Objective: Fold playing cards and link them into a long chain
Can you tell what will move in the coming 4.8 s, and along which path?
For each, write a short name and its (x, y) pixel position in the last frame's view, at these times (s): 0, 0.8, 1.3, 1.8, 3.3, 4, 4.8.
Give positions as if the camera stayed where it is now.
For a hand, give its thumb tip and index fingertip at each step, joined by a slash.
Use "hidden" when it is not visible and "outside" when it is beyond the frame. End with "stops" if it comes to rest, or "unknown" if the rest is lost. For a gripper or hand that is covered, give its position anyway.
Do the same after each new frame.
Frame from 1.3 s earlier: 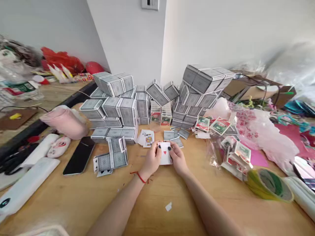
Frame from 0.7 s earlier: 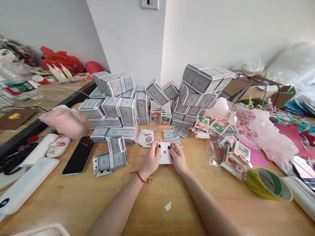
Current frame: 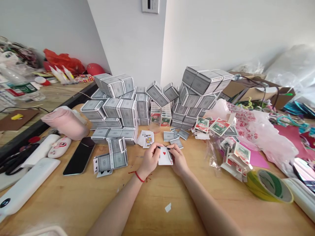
left hand: (160, 149)/(163, 148) (163, 151)/(163, 145) (163, 150)/(160, 154) (162, 149)/(160, 156) (160, 149)/(163, 147) (156, 148)/(160, 147) (161, 152)/(160, 157)
right hand: (169, 149)/(170, 149) (167, 150)/(168, 153) (164, 154)/(165, 155) (163, 156)/(165, 159) (169, 150)/(170, 151) (167, 151)/(167, 148) (166, 155)/(165, 156)

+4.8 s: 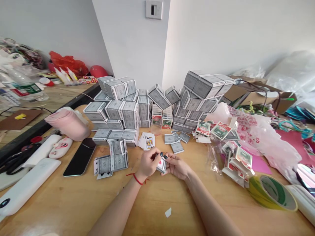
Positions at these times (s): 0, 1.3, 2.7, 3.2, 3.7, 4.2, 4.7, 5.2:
heart playing cards with grey backs: (162, 164) (163, 161) (162, 161) (162, 155) (162, 154) (164, 155) (165, 155) (167, 151)
left hand: (161, 155)/(161, 160) (165, 154)/(167, 154) (165, 153)/(166, 155) (160, 149)/(160, 143) (158, 151)/(161, 144) (160, 150)/(162, 146) (162, 152)/(166, 147) (158, 150)/(161, 145)
right hand: (166, 158)/(166, 160) (163, 158)/(160, 159) (163, 158)/(162, 166) (166, 153)/(168, 152) (166, 154)/(167, 150) (170, 152)/(169, 152) (168, 154)/(164, 153) (173, 148)/(166, 147)

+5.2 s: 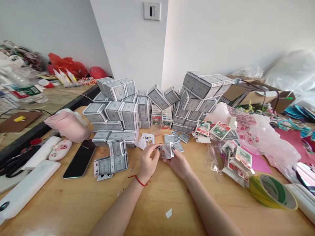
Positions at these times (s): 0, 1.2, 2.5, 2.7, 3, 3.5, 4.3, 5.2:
left hand: (158, 151)/(161, 145) (168, 163)/(166, 162) (164, 162)/(163, 164) (164, 161)/(163, 166) (166, 164)/(165, 168) (163, 150)/(165, 155) (168, 158)/(166, 155) (165, 159)/(166, 160)
right hand: (173, 149)/(166, 148) (171, 150)/(169, 147) (167, 155)/(163, 152) (167, 155)/(163, 152) (167, 155)/(168, 149) (166, 158)/(170, 146) (173, 153)/(174, 140) (172, 151)/(166, 149)

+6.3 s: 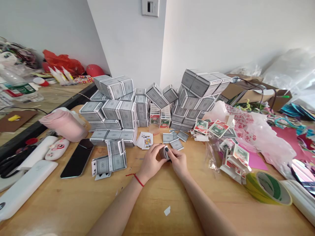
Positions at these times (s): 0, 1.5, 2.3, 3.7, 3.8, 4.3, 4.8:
heart playing cards with grey backs: (165, 152) (162, 149) (161, 152) (164, 157) stops
left hand: (165, 159)/(166, 146) (161, 155)/(162, 142) (163, 156)/(166, 145) (160, 149)/(163, 156) (161, 149)/(162, 158) (164, 150)/(161, 162) (162, 148)/(161, 164)
right hand: (168, 151)/(164, 151) (165, 154)/(161, 151) (164, 154)/(161, 152) (168, 153)/(168, 160) (167, 153)/(166, 161) (168, 153)/(169, 165) (169, 152)/(167, 166)

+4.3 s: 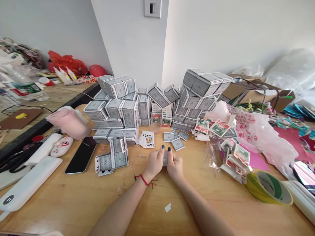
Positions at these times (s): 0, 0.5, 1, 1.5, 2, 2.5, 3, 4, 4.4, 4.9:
heart playing cards with grey backs: (165, 158) (165, 157) (165, 157) (161, 151) (159, 151) (176, 144) stops
black and yellow face card: (149, 139) (149, 139) (149, 139) (149, 139) (149, 139) (149, 138) (152, 138) (168, 151) (169, 148) (170, 145)
blue and yellow face card: hidden hidden hidden hidden hidden hidden hidden (149, 137) (165, 146) (165, 150)
left hand: (165, 148)/(162, 160) (163, 146)/(162, 161) (163, 145)/(162, 158) (155, 144)/(155, 154) (154, 142)/(156, 153) (156, 148)/(155, 139) (157, 147)/(160, 143) (154, 146)/(156, 140) (172, 159)/(174, 153) (161, 149)/(160, 142)
right hand: (169, 151)/(170, 164) (171, 150)/(168, 164) (168, 154)/(168, 165) (163, 154)/(164, 159) (162, 155)/(162, 162) (179, 143)/(174, 144) (172, 146)/(166, 149) (174, 145)/(173, 147) (173, 146)/(172, 149) (170, 148)/(169, 146)

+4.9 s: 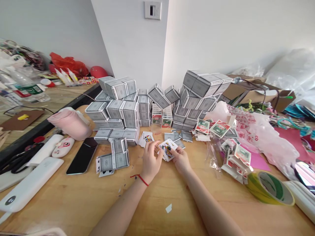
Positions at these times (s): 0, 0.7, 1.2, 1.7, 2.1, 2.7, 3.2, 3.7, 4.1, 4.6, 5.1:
black and yellow face card: (171, 146) (166, 143) (163, 153) (159, 148) (158, 148) (158, 149) (159, 149) (158, 149) (159, 149) hidden hidden
left hand: (161, 150)/(161, 143) (157, 148)/(156, 147) (159, 147)/(156, 142) (159, 147)/(159, 145) (159, 148)/(159, 151) (159, 148)/(159, 150) (160, 148)/(160, 151) (160, 148)/(160, 152) (158, 147)/(162, 147) (164, 150)/(165, 149) (164, 150)/(162, 153)
right hand: (170, 149)/(170, 147) (169, 149)/(168, 151) (168, 151)/(165, 149) (170, 149)/(167, 150) (169, 149)/(169, 153) (169, 149)/(169, 153) (169, 150)/(167, 150) (169, 150)/(168, 153) (170, 149)/(168, 151) (169, 151)/(168, 153) (168, 152)/(167, 153)

